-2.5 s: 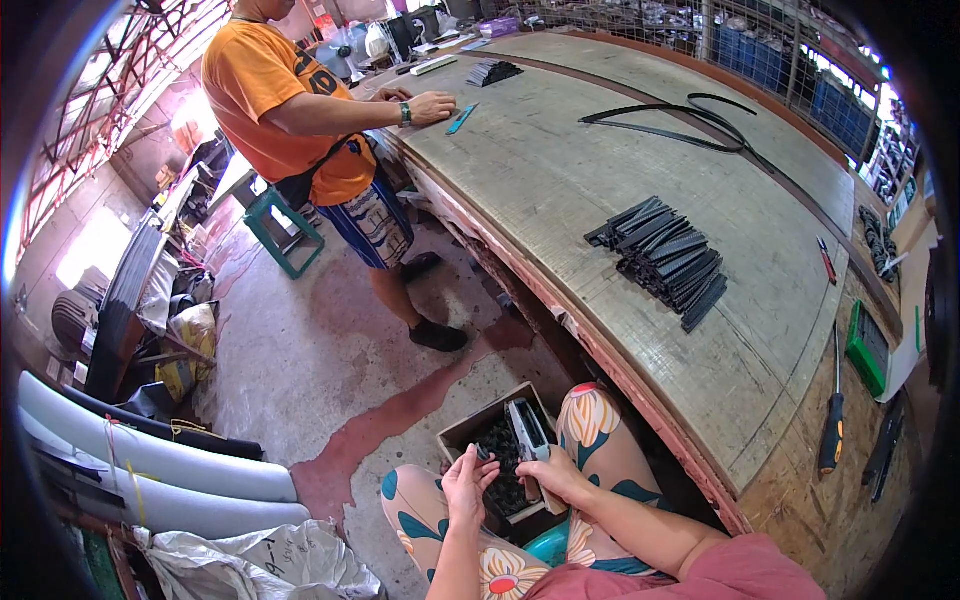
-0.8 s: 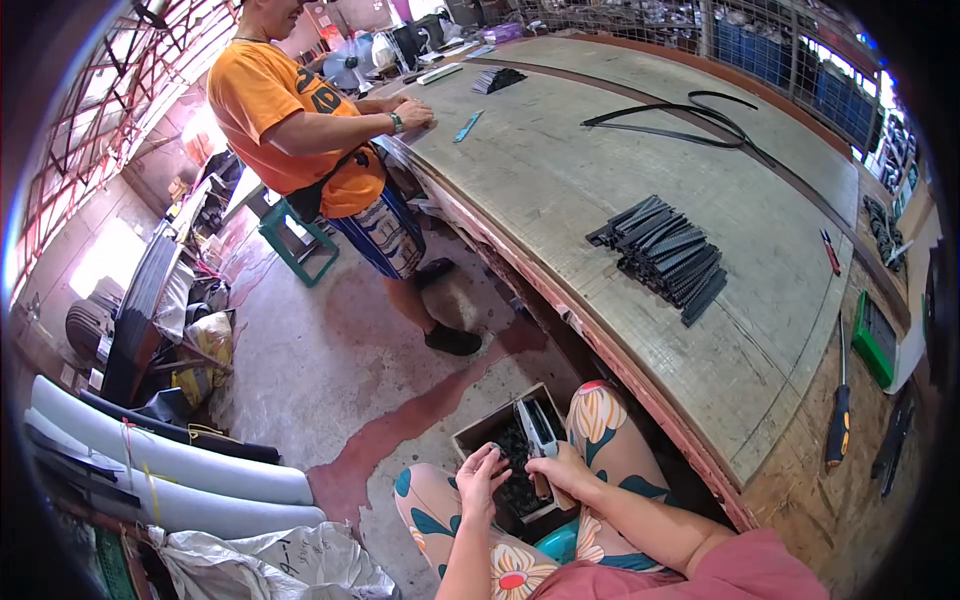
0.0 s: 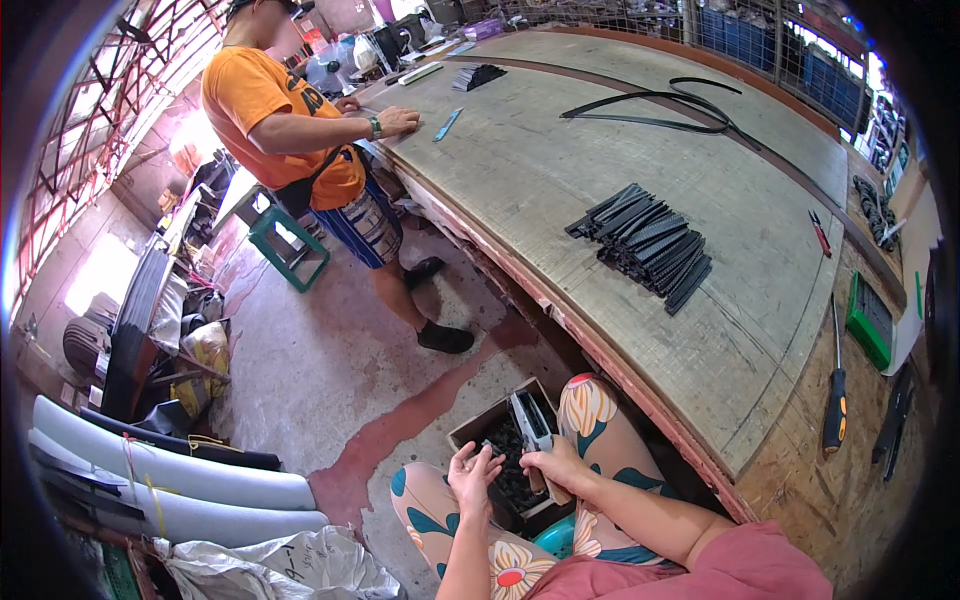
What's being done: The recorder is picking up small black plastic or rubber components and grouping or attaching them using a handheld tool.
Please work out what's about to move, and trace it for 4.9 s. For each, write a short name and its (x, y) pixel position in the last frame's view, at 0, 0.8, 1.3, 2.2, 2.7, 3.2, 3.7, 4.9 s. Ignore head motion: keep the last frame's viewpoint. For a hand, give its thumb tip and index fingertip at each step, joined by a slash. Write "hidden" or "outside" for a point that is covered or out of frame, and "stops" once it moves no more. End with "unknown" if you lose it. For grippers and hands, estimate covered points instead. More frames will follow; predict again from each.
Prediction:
grey metal plier stapler: (533, 427) (533, 428) (532, 428) (535, 414) (534, 407) (540, 407) (529, 420) (517, 434)
small black strap loop: (490, 449) (489, 447) (489, 446) (493, 481) (444, 525) (460, 521) (490, 507) (493, 498)
left hand: (486, 449)/(480, 446) (483, 448)/(484, 449) (482, 449)/(484, 451) (488, 482)/(482, 478) (441, 526)/(430, 517) (455, 526)/(453, 517) (488, 509)/(485, 502) (495, 500)/(490, 494)
right hand: (525, 459)/(528, 459) (526, 460)/(530, 460) (525, 460)/(529, 460) (524, 444)/(528, 451) (524, 434)/(524, 440) (529, 436)/(530, 441) (521, 448)/(525, 455) (513, 464)/(519, 462)

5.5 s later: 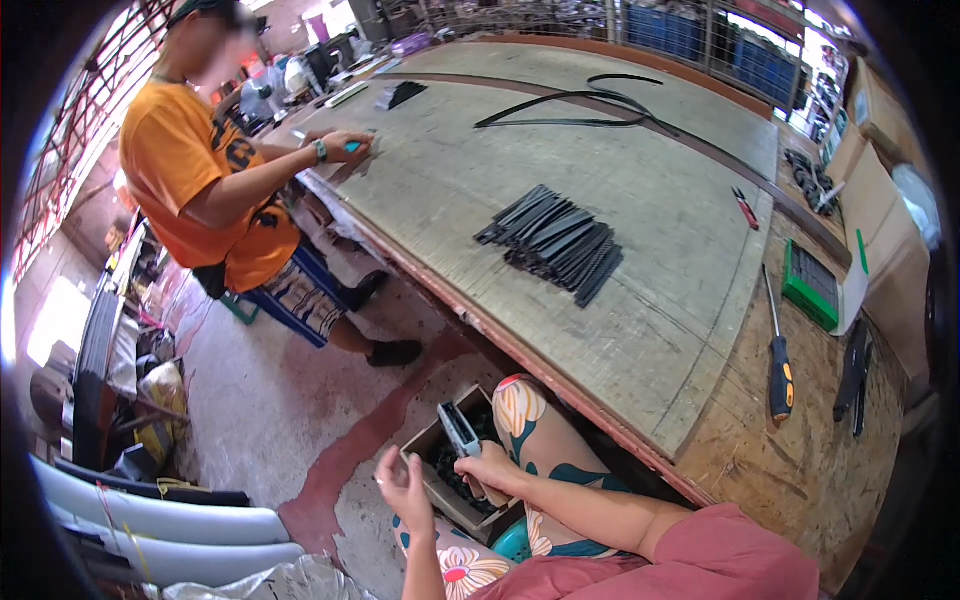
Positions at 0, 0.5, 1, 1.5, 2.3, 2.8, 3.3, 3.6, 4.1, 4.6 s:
grey metal plier stapler: (461, 435) (466, 446) hidden hidden hidden (430, 420) (442, 421) (440, 416) (444, 429) (449, 444)
bundle of black strips: hidden hidden (604, 253) (608, 254) (613, 256) (568, 272) (579, 267) (570, 280) (492, 382) (420, 533)
left hand: (419, 459)/(402, 450) (578, 299)/(578, 275) (614, 279)/(588, 236) (614, 279)/(588, 250) (612, 283)/(600, 259) (623, 275)/(607, 251) (617, 269)/(609, 259) (594, 266)/(596, 261) (522, 359)/(534, 351) (438, 516)/(444, 516)
right hand: (458, 467)/(465, 470) (447, 461)/(461, 469) (444, 461)/(450, 463) (443, 462)/(449, 462) (442, 460)/(448, 465) (437, 463)/(442, 457) (445, 465)/(450, 458) (441, 460)/(450, 463) (462, 457)/(466, 457) (447, 482)/(447, 476)

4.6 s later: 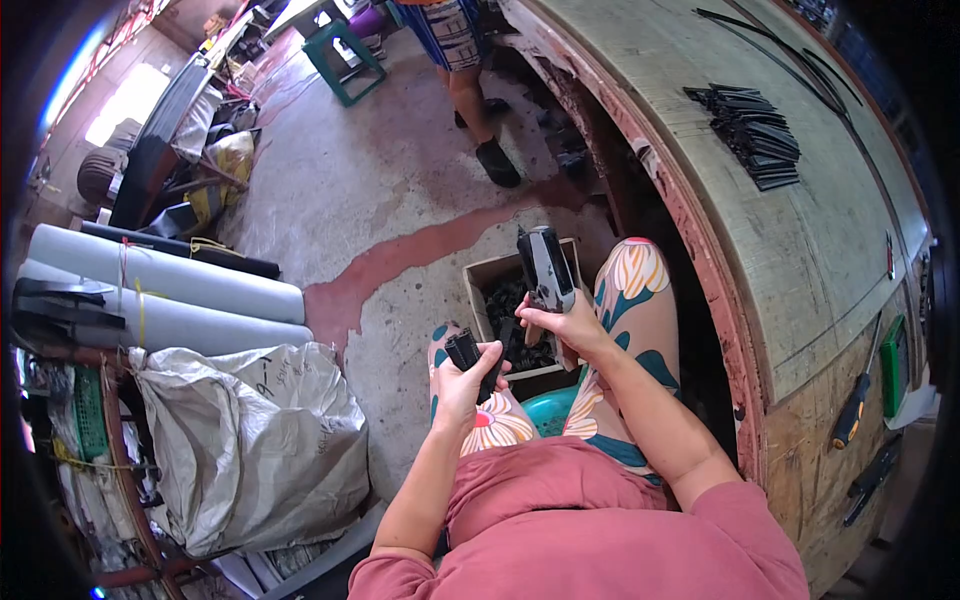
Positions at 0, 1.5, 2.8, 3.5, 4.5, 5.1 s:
grey metal plier stapler: (547, 274) (583, 298) (564, 310) (571, 373) (579, 326) (522, 396)
bundle of black strips: (468, 357) (489, 415) (517, 427) (465, 348) (483, 360) (407, 343)
black strap strip: hidden (524, 363) (549, 386) (521, 361) (532, 345) (450, 352)
left hand: (498, 346)/(501, 350) (494, 387)/(515, 407) (531, 420)/(534, 402) (506, 355)/(507, 357) (525, 357)/(525, 353) (440, 359)/(436, 357)
right hand: (526, 313)/(527, 307) (545, 345)/(549, 318) (541, 350)/(543, 339) (537, 391)/(541, 362) (540, 363)/(546, 345) (536, 419)/(540, 376)

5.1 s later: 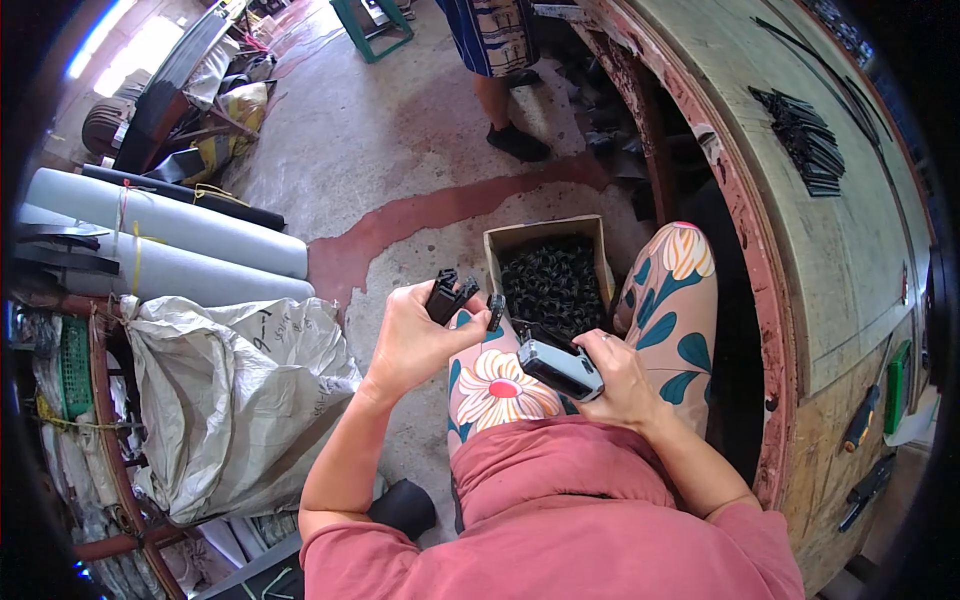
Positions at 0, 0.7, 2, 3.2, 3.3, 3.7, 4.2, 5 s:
grey metal plier stapler: (559, 366) (556, 369) (627, 315) (666, 317) (670, 317) (647, 290) (669, 260) (648, 259)
bundle of black strips: (449, 297) (489, 327) (518, 297) (514, 306) (515, 311) (548, 334) (528, 345) (502, 275)
black strap strip: (495, 310) (520, 323) hidden hidden hidden hidden hidden hidden
black strap strip: hidden hidden hidden hidden hidden (584, 325) (603, 337) (564, 270)
left hand: (484, 318)/(478, 316) (512, 336)/(492, 325) (547, 280)/(565, 271) (531, 285)/(536, 278) (536, 298)/(538, 289) (577, 337)/(573, 329) (565, 350)/(559, 359) (560, 285)/(553, 283)
right hand: (572, 392)/(582, 347) (568, 395)/(580, 347) (594, 366)/(590, 352) (635, 352)/(630, 338) (637, 350)/(634, 335) (607, 326)/(607, 318) (625, 301)/(626, 288) (603, 302)/(606, 287)

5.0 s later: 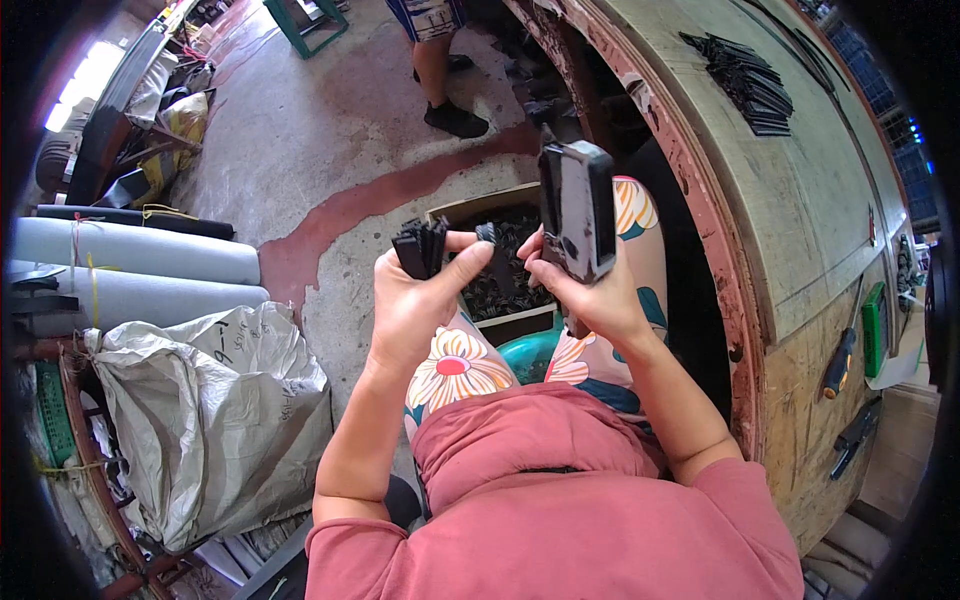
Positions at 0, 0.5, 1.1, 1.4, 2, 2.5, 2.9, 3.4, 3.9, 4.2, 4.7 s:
grey metal plier stapler: (578, 214) (604, 281) (594, 260) (592, 242) (587, 241) (525, 312) (506, 328) (511, 329) (542, 305) (553, 301) (548, 278)
bundle of black strips: (422, 249) (455, 255) (461, 259) (464, 262) (470, 266) (396, 264) (414, 282) (430, 289) (399, 261) (512, 327) (445, 250)
black strap strip: (486, 235) (525, 278) (532, 269) (532, 253) (533, 254) (456, 267) (454, 277) (466, 280) (504, 257) (516, 243) (505, 237)
left hand: (483, 252)/(476, 251) (506, 255)/(504, 265) (516, 261)/(515, 268) (521, 266)/(520, 263) (524, 267)/(521, 263) (445, 276)/(442, 271) (439, 294)/(431, 283) (457, 296)/(441, 284) (437, 244)/(446, 279) (512, 322)/(537, 334) (466, 234)/(492, 222)
right hand: (534, 264)/(536, 248) (549, 299)/(557, 262) (544, 291)/(556, 265) (544, 280)/(557, 257) (542, 282)/(553, 260) (539, 337)/(543, 292) (527, 355)/(533, 302) (530, 356)/(537, 299) (516, 346)/(525, 324) (512, 355)/(515, 343) (522, 334)/(519, 321)

